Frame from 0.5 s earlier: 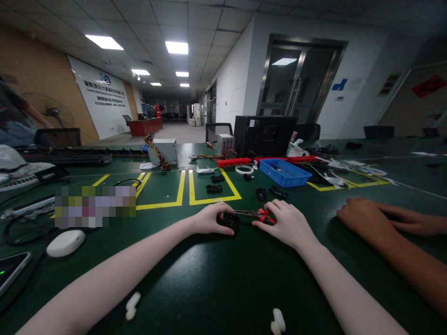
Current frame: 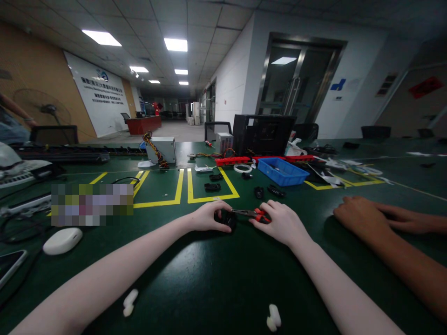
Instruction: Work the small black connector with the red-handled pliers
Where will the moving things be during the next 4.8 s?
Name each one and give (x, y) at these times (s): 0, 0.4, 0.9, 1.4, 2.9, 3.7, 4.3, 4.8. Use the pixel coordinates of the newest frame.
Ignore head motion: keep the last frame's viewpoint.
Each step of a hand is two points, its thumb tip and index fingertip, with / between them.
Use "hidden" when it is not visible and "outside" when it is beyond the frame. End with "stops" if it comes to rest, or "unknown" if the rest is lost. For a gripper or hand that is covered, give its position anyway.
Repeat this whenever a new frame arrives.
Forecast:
left hand: (230, 232)/(234, 212) (231, 232)/(235, 211) (232, 232)/(235, 212) (232, 233)/(234, 212) (227, 218)/(233, 213) stops

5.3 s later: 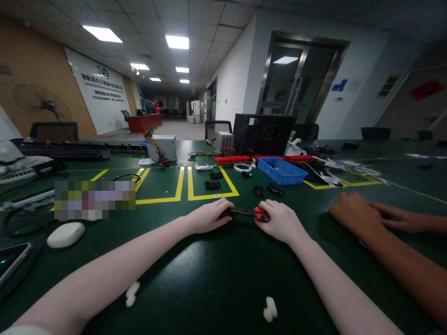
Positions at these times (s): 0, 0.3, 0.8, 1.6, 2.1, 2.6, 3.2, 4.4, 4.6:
right hand: (258, 218)/(260, 212) (256, 220)/(259, 216) (257, 219)/(259, 214) (263, 211)/(259, 205) stops

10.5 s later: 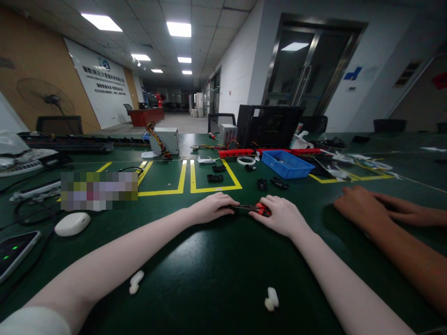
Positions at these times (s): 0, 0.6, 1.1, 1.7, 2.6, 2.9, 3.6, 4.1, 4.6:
left hand: (233, 212)/(241, 205) (233, 216)/(241, 206) (232, 213)/(241, 205) (233, 211)/(241, 202) (232, 212)/(240, 202) (233, 211)/(240, 201) (233, 213)/(238, 207) (230, 214)/(237, 211) (234, 220)/(234, 211)

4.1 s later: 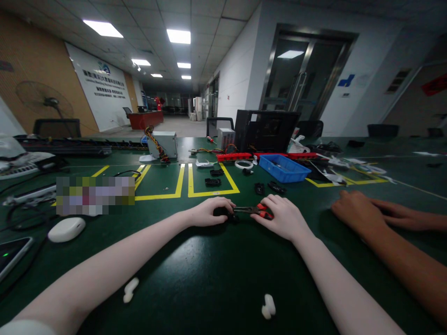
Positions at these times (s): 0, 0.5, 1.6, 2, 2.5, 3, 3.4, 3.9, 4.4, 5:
red-handled pliers: (257, 210) (252, 215) stops
left hand: (227, 219)/(234, 215) (231, 225)/(231, 215) (231, 229)/(228, 217) (231, 226)/(231, 214) (231, 224)/(231, 214) (231, 226)/(230, 215) (231, 224)/(229, 214) stops
right hand: (253, 214)/(262, 209) (249, 219)/(257, 214) (245, 220)/(254, 214) (245, 220)/(254, 216) (246, 217)/(255, 212) (246, 220)/(255, 217) (247, 219)/(255, 214) (247, 217)/(256, 213) (247, 218)/(255, 214) (245, 220)/(251, 214)

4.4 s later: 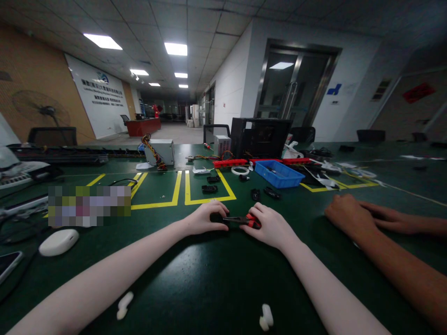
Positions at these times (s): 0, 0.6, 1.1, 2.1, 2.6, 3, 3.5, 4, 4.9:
left hand: (228, 231)/(225, 220) (228, 229)/(224, 221) (228, 224)/(224, 218) (226, 230)/(226, 220) (225, 229)/(225, 220) (225, 230)/(224, 220) (226, 225)/(226, 214) (226, 227)/(226, 215) (224, 223)/(231, 214)

